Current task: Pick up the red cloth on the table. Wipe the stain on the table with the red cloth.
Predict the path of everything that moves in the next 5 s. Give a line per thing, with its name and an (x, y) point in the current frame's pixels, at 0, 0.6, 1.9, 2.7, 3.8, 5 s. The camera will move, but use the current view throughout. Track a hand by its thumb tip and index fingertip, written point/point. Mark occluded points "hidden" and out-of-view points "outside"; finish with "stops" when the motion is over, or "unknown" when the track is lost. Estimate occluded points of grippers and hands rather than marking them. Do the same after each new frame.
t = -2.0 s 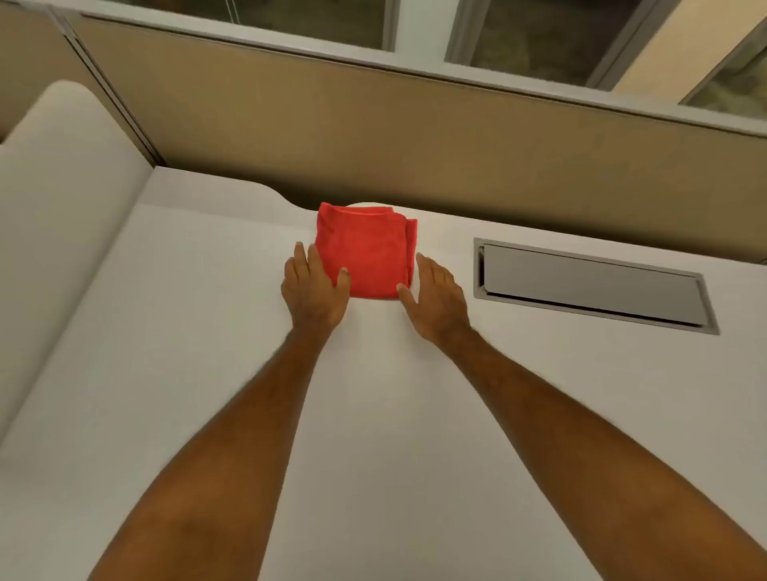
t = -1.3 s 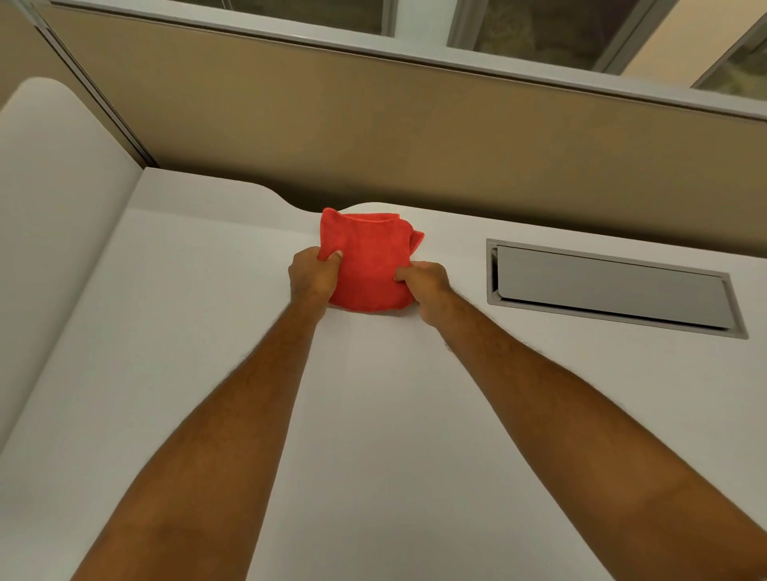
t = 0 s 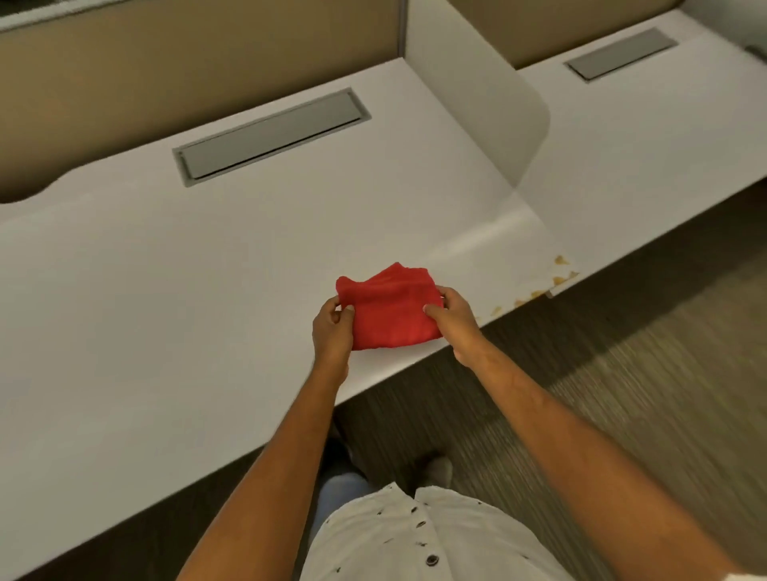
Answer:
red cloth: (389, 310) (407, 332) (453, 313) (465, 302) (435, 319) (483, 304)
left hand: (347, 307)/(344, 295) (375, 354)/(371, 346) (373, 327)/(364, 298) (373, 328)/(365, 298) (375, 329)/(365, 297) (417, 320)/(407, 288)
right hand: (428, 307)/(430, 290) (447, 342)/(447, 320) (405, 324)/(439, 309) (418, 307)/(452, 289) (398, 326)/(414, 299) (460, 311)/(477, 293)

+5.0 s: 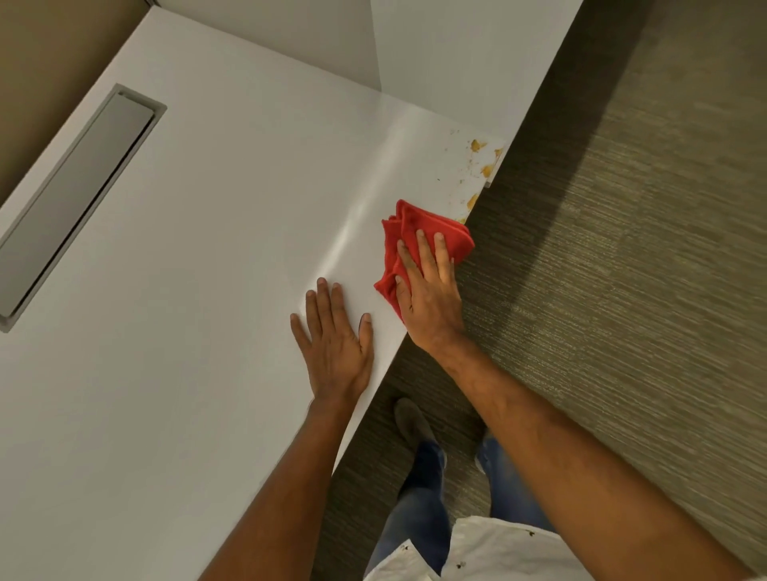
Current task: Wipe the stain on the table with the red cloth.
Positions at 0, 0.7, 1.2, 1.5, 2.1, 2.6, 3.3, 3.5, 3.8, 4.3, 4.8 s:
red cloth: (422, 252) (426, 281) (442, 239) (464, 216) (439, 257) (462, 213) (477, 201) (465, 211) (491, 146) (444, 237) (471, 165)
left hand: (362, 317)/(330, 287) (366, 296)/(331, 273) (363, 301)/(329, 280) (366, 295)/(326, 276) (386, 258)/(343, 235) (384, 257)/(345, 234) stops
right hand: (402, 275)/(409, 242) (417, 313)/(403, 282) (431, 271)/(421, 248) (449, 245)/(440, 220) (417, 277)/(443, 241) (443, 220)/(477, 192) (453, 208)/(491, 177) (447, 214)/(481, 182) (479, 152)/(509, 126) (423, 263)/(425, 225) (437, 179)/(441, 144)

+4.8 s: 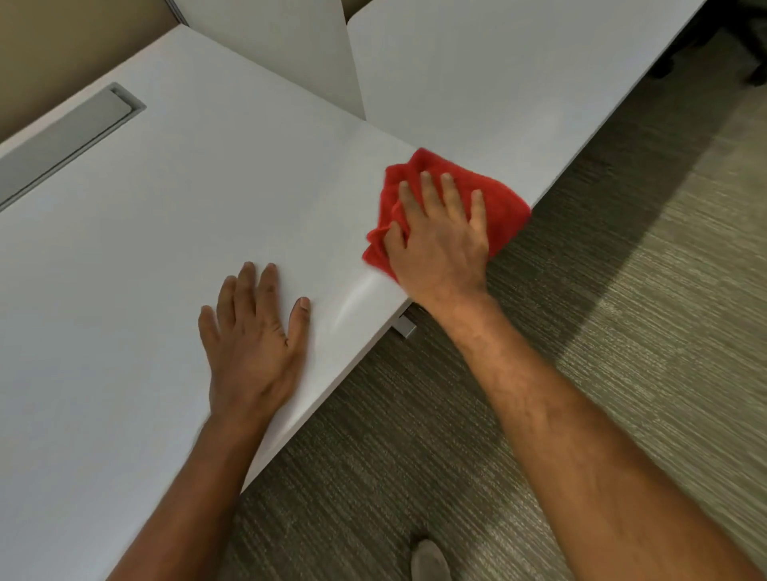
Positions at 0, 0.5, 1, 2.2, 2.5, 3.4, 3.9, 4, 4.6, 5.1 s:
red cloth: (446, 216) (395, 259) (452, 205) (460, 191) (471, 202) (464, 190) (440, 173) (474, 190) (408, 161) (411, 165)
left hand: (297, 304)/(264, 268) (299, 301)/(264, 266) (296, 301)/(264, 266) (348, 245)/(304, 227) (377, 187)/(333, 176) (374, 183)/(333, 168) stops
right hand: (394, 223)/(411, 183) (328, 258)/(342, 216) (412, 226)/(440, 187) (442, 173)/(458, 160) (479, 163)/(465, 183) (461, 165)/(446, 145) (441, 156)/(427, 137) (468, 172)/(452, 148) (406, 141)/(398, 123) (406, 148)/(401, 127)

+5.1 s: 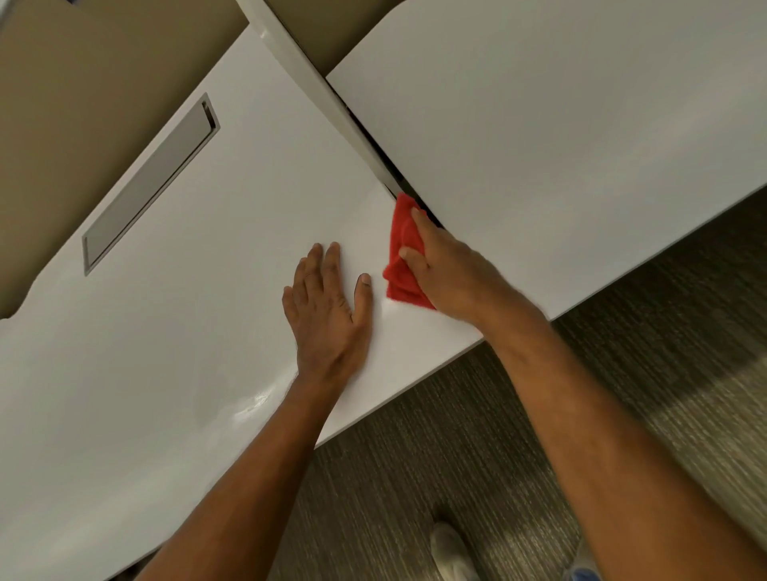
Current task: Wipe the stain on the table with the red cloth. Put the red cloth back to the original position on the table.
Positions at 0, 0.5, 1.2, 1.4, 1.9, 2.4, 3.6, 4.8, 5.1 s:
red cloth: (410, 255) (431, 293) (369, 303) (296, 344) (225, 442) (348, 348) (226, 402) (13, 378) outside
left hand: (360, 279)/(329, 245) (360, 279)/(328, 247) (252, 357)/(243, 327) (188, 400)/(182, 377) (157, 424)/(152, 406) (165, 424)/(155, 404) (162, 420)/(164, 405) outside outside
right hand: (398, 243)/(413, 199) (415, 309)/(425, 251) (307, 323)/(317, 273) (241, 370)/(247, 323) (192, 477)/(185, 432) (310, 357)/(315, 308) (242, 419)/(247, 366) (19, 353)/(24, 333) outside

